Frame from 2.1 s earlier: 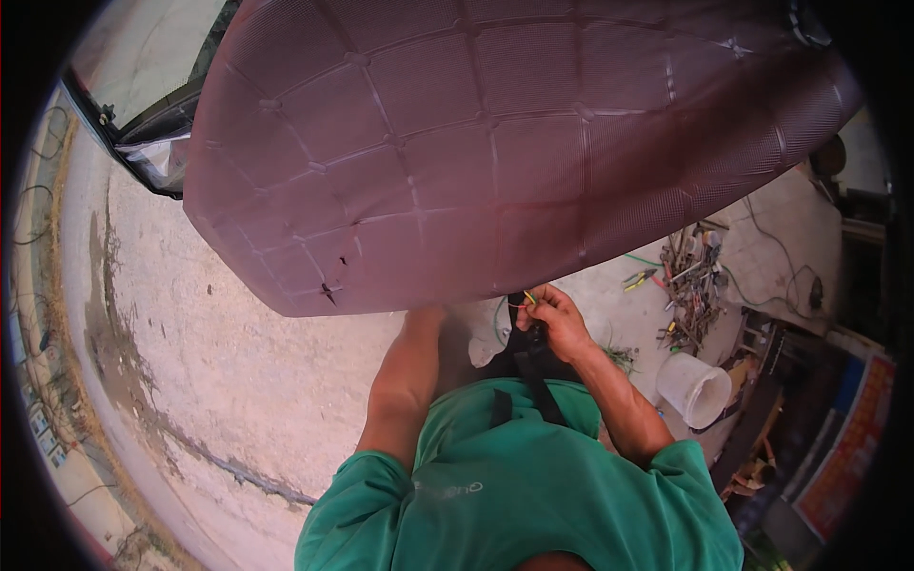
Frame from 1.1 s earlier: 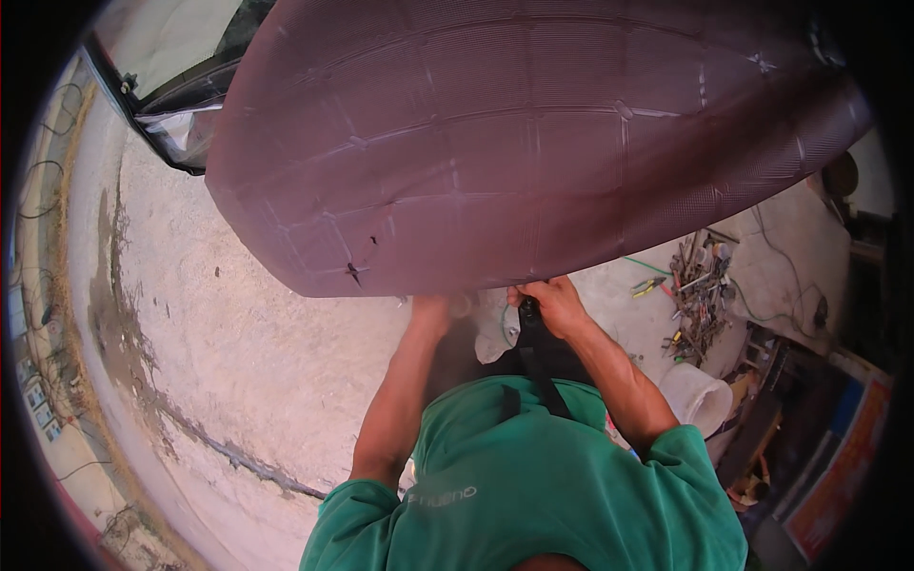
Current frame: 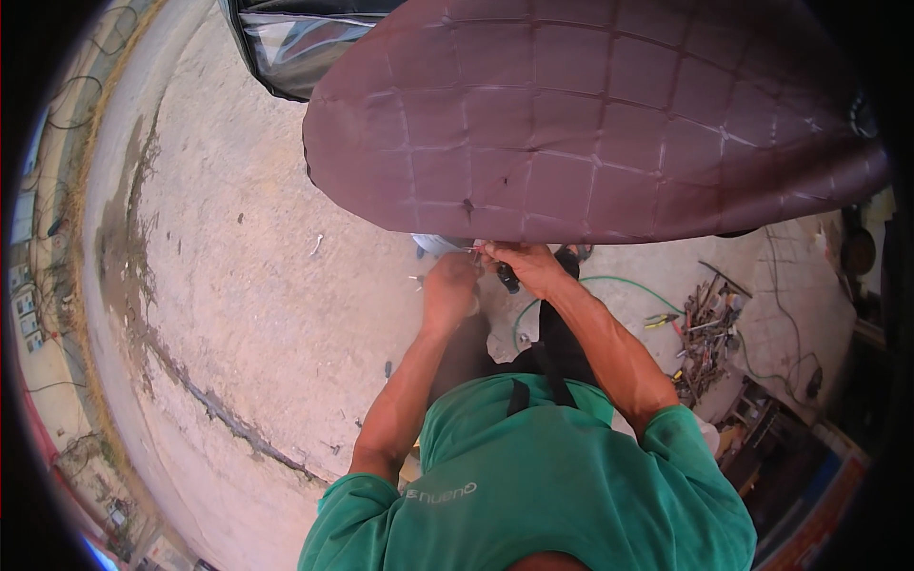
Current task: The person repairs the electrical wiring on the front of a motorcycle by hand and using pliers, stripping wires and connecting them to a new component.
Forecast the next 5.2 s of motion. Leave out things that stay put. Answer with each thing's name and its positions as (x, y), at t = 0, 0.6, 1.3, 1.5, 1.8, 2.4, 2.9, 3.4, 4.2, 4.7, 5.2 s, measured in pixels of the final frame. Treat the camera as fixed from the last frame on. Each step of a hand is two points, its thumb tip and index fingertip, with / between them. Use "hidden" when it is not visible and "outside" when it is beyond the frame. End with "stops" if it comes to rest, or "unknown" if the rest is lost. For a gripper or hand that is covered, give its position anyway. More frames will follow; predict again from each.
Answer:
black ignition switch with colored wires: (503, 270) (502, 276) (506, 285) (506, 287) (510, 285) (507, 282) (520, 283) (516, 270) (521, 265) (507, 260) (511, 250)
roll of electrical tape: (470, 303) (470, 308) (468, 312) (467, 313) (467, 313) (468, 308) (467, 309) (475, 307) (461, 347) (476, 318) hidden
left hand: (468, 269)/(467, 257) (475, 274)/(477, 269) (475, 279)/(478, 274) (475, 280)/(476, 277) (475, 284)/(478, 276) (471, 272)/(475, 269) (469, 274)/(472, 272) (484, 280)/(484, 278) (450, 320)/(453, 318) (465, 304)/(466, 304) (460, 263)/(456, 259)
right hand: (488, 246)/(484, 244) (489, 258)/(482, 256) (489, 270)/(487, 269) (492, 269)/(489, 269) (493, 266)/(491, 269) (491, 262)/(487, 261) (514, 257)/(508, 253) (502, 265)/(500, 262) (504, 260)/(501, 258) (513, 248)/(508, 247) (520, 261)/(524, 246)

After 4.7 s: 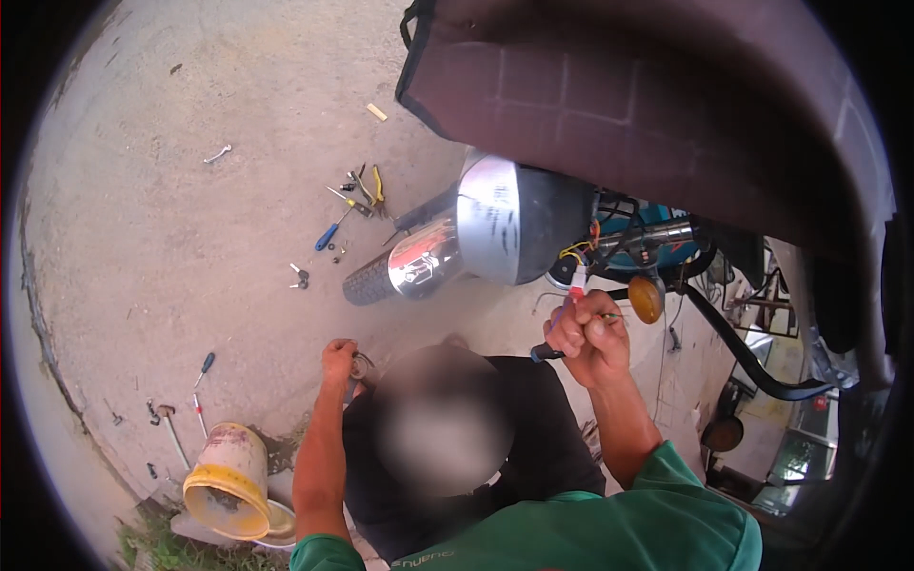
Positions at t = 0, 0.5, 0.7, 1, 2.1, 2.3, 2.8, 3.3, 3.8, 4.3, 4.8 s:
black ignition switch with colored wires: (568, 340) (550, 322) (541, 307) (547, 315) (507, 322) (488, 314) (484, 304) (481, 301) (531, 310) (566, 309) hidden
yellow-handled pliers: (374, 191) (374, 191) (374, 191) (374, 191) (310, 217) (277, 270) (383, 299) (383, 319) (398, 317) (413, 322) (416, 331)
white and red connector with wires: (578, 281) (578, 287) (563, 276) (572, 287) (522, 280) (508, 272) (495, 266) (492, 264) (528, 276) (554, 289) hidden
left hand: (354, 343)/(353, 342) (355, 284)/(353, 277) (346, 281)/(344, 278) (354, 219)/(356, 213) (297, 223)/(299, 220) (293, 274)/(296, 280) (375, 330)/(386, 322) (390, 359)/(396, 343) (402, 358)/(413, 346) (418, 343)/(415, 338) (416, 328)/(412, 322)
right hand: (594, 326)/(582, 320) (579, 348)/(586, 328) (569, 332)/(577, 317) (574, 336)/(582, 325) (492, 314)/(498, 307) (479, 303)/(488, 300) (474, 295)/(484, 292) (471, 293)/(481, 291) (512, 311)/(512, 311) (569, 311)/(553, 313) (499, 322)/(507, 319)

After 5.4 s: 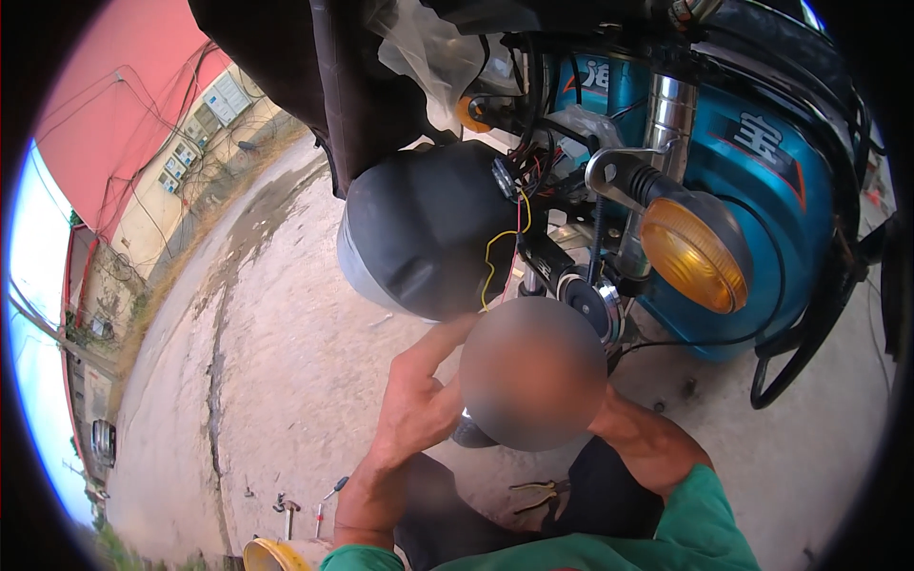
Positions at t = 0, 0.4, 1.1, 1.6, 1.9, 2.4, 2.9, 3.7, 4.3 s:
black ignition switch with colored wires: hidden hidden hidden hidden hidden hidden (600, 473) (562, 442) (526, 411)
white and red connector with wires: hidden hidden hidden (503, 325) (500, 319) (508, 324) (516, 330) (495, 333) (488, 347)
left hand: (481, 356)/(480, 327) (475, 347)/(475, 319) (468, 364)/(470, 345) (460, 391)/(466, 378) (458, 385)/(463, 377) (440, 390)/(453, 386) (451, 388)/(456, 388) (376, 379)/(389, 372) (456, 410)/(453, 399)
right hand: (499, 378)/(489, 367) (498, 367)/(484, 348) (499, 377)/(485, 355) (503, 391)/(485, 369) (500, 389)/(483, 368) (522, 396)/(509, 376) (538, 448)/(556, 424) (491, 399)/(480, 386) (476, 412)/(478, 394)

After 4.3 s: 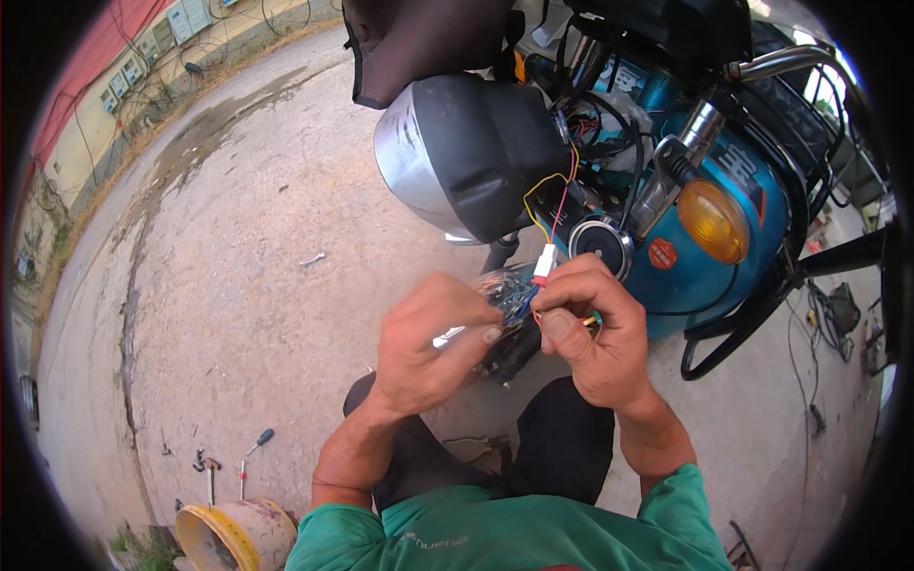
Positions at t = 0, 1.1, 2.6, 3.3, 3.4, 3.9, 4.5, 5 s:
black ignition switch with colored wires: (588, 323) (559, 300) (555, 301) (560, 261) stops
left hand: (488, 331)/(491, 319) (497, 322)/(512, 308) (508, 313)/(502, 313) (507, 295)/(502, 260) (507, 295)/(510, 250) (503, 264)/(508, 252) (498, 272)/(494, 246) (512, 266)/(517, 257)
right hand: (537, 325)/(537, 308) (546, 308)/(544, 291) (538, 313)/(542, 292) (546, 278)/(542, 265) (545, 273)/(540, 264) (542, 272)/(536, 269) (547, 271)/(549, 264) (545, 277)/(544, 266)

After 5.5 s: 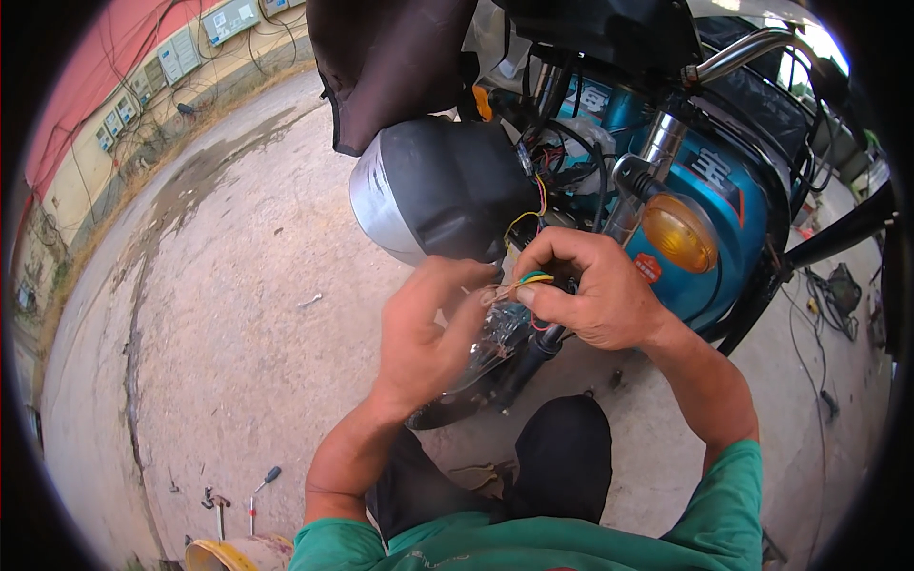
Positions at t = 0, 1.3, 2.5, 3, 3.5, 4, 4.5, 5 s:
black ignition switch with colored wires: (543, 283) (541, 307) (558, 286) (550, 312) (556, 293) (548, 298) (548, 291) (550, 313)
left hand: (483, 296)/(484, 277) (489, 304)/(493, 309) (486, 297)/(489, 282) (494, 296)/(499, 310) (514, 313)/(510, 268) (512, 305)/(513, 285) (515, 301)/(517, 287) (518, 296)/(510, 313)
right hand: (526, 294)/(525, 281) (525, 317)/(518, 295) (540, 302)/(535, 281) (537, 312)/(534, 293) (542, 302)/(538, 287) (536, 298)/(534, 289) (541, 288)/(531, 292) (537, 319)/(539, 305)

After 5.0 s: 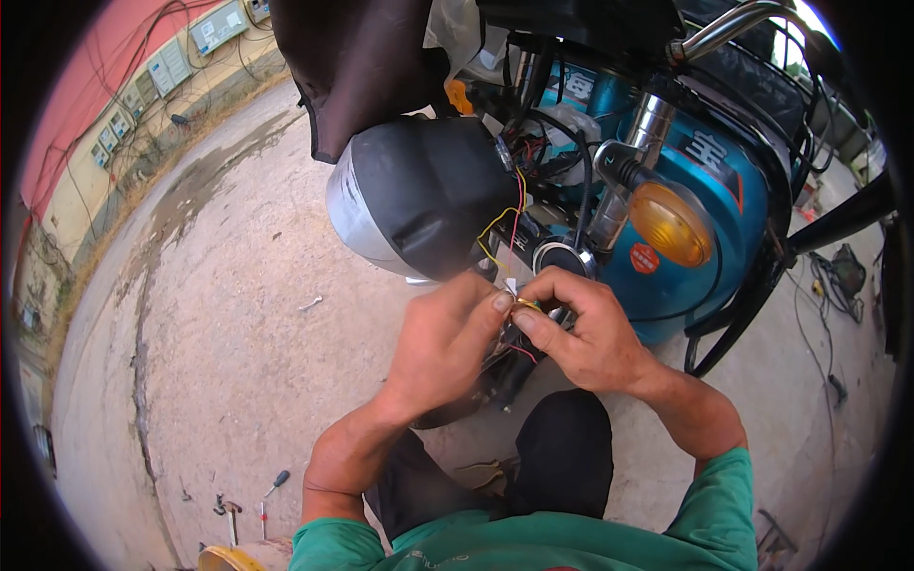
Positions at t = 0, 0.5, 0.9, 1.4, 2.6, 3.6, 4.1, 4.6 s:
black ignition switch with colored wires: (536, 314) (546, 334) (549, 328) (546, 331) (543, 332) (543, 368) (540, 368) (540, 359)
left hand: (500, 297)/(495, 315) (501, 318)/(501, 292) (505, 318)/(504, 306) (509, 324)/(505, 314) (501, 327)/(507, 312) (495, 340)/(507, 325) (496, 357)/(501, 341) (504, 356)/(496, 337)
right hand: (522, 321)/(524, 305) (534, 312)/(529, 313) (538, 309)/(527, 302) (540, 316)/(533, 299) (537, 335)/(536, 319) (536, 332)/(532, 320) (528, 355)/(527, 328) (532, 364)/(528, 342)

